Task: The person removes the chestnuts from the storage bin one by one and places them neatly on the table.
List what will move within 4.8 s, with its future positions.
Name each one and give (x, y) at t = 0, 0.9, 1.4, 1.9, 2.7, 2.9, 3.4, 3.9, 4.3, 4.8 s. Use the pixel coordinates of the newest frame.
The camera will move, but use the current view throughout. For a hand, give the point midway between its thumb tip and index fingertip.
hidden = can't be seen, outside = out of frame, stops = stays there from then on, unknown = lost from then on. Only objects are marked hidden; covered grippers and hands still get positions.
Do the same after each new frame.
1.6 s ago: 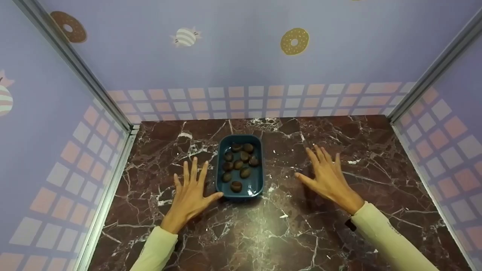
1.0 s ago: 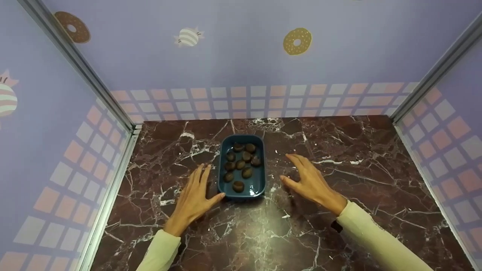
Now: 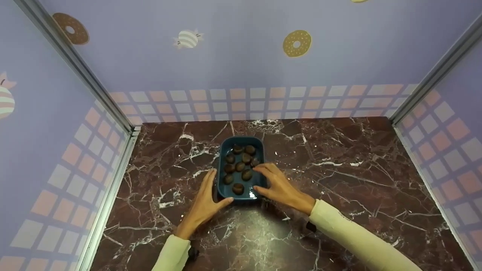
brown chestnut: (238, 189) (238, 189) (237, 188) (237, 188) (248, 178) (255, 174) (273, 169) (279, 169) stops
right hand: (251, 175) (237, 184) (235, 185) (234, 185) (245, 176) (251, 172) (268, 167) (275, 166) stops

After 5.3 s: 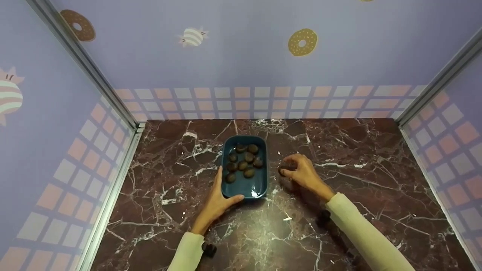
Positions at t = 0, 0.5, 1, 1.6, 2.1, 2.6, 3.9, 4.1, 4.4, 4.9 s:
brown chestnut: (249, 172) (249, 172) (249, 172) (249, 172) (249, 172) (248, 173) (257, 174) (261, 173) (268, 170) (284, 169)
right hand: (280, 163) (268, 165) (256, 168) (250, 170) (248, 169) (247, 170) (255, 170) (259, 169) (267, 168) (282, 167)

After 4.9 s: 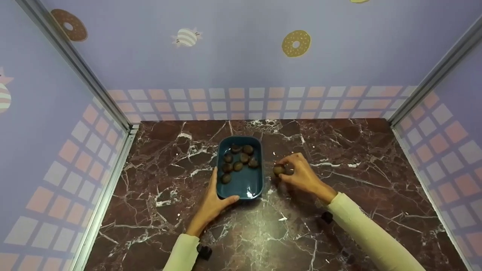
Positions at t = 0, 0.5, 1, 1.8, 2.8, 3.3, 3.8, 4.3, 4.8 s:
brown chestnut: (279, 169) (283, 174) (281, 184) (280, 185) hidden hidden hidden hidden hidden
right hand: (277, 167) (282, 171) (280, 180) (278, 183) (267, 172) (249, 172) (237, 171) (229, 175) (223, 176)

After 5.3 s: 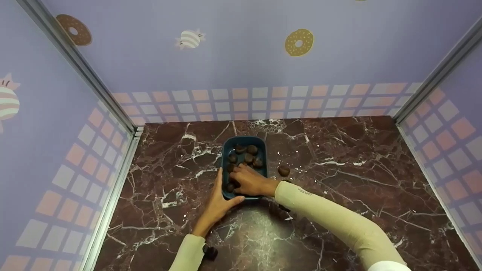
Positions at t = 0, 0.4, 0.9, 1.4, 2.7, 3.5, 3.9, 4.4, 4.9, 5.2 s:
brown chestnut: (230, 187) (237, 182) (249, 175) (260, 170) (284, 161) stops
right hand: (229, 183) (234, 179) (246, 172) (259, 167) (281, 160) (282, 157) (283, 158) (284, 155) (277, 154) (270, 156)

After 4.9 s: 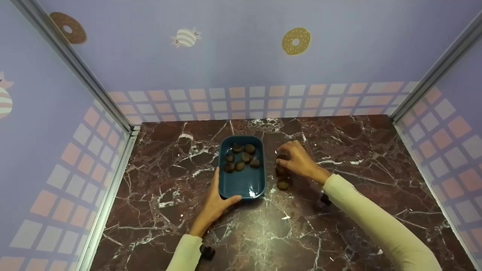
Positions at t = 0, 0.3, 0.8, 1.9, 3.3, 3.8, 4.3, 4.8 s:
brown chestnut: (255, 162) (255, 162) (255, 162) (255, 165) (259, 166) (282, 163) (295, 165) (295, 165)
right hand: (274, 153) (268, 155) (253, 159) (250, 166) (253, 165) (276, 162) (291, 164) (292, 165)

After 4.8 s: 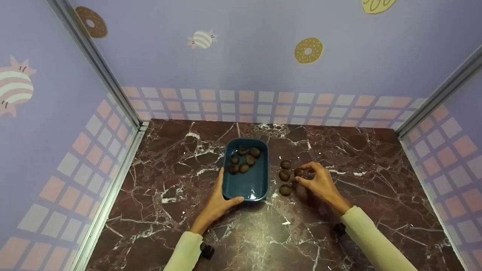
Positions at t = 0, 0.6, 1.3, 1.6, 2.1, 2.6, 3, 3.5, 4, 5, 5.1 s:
right hand: (296, 171) (300, 167) (297, 162) (297, 163) (297, 163) (295, 161) (282, 156) (263, 156) (249, 161) (232, 167) (231, 168)

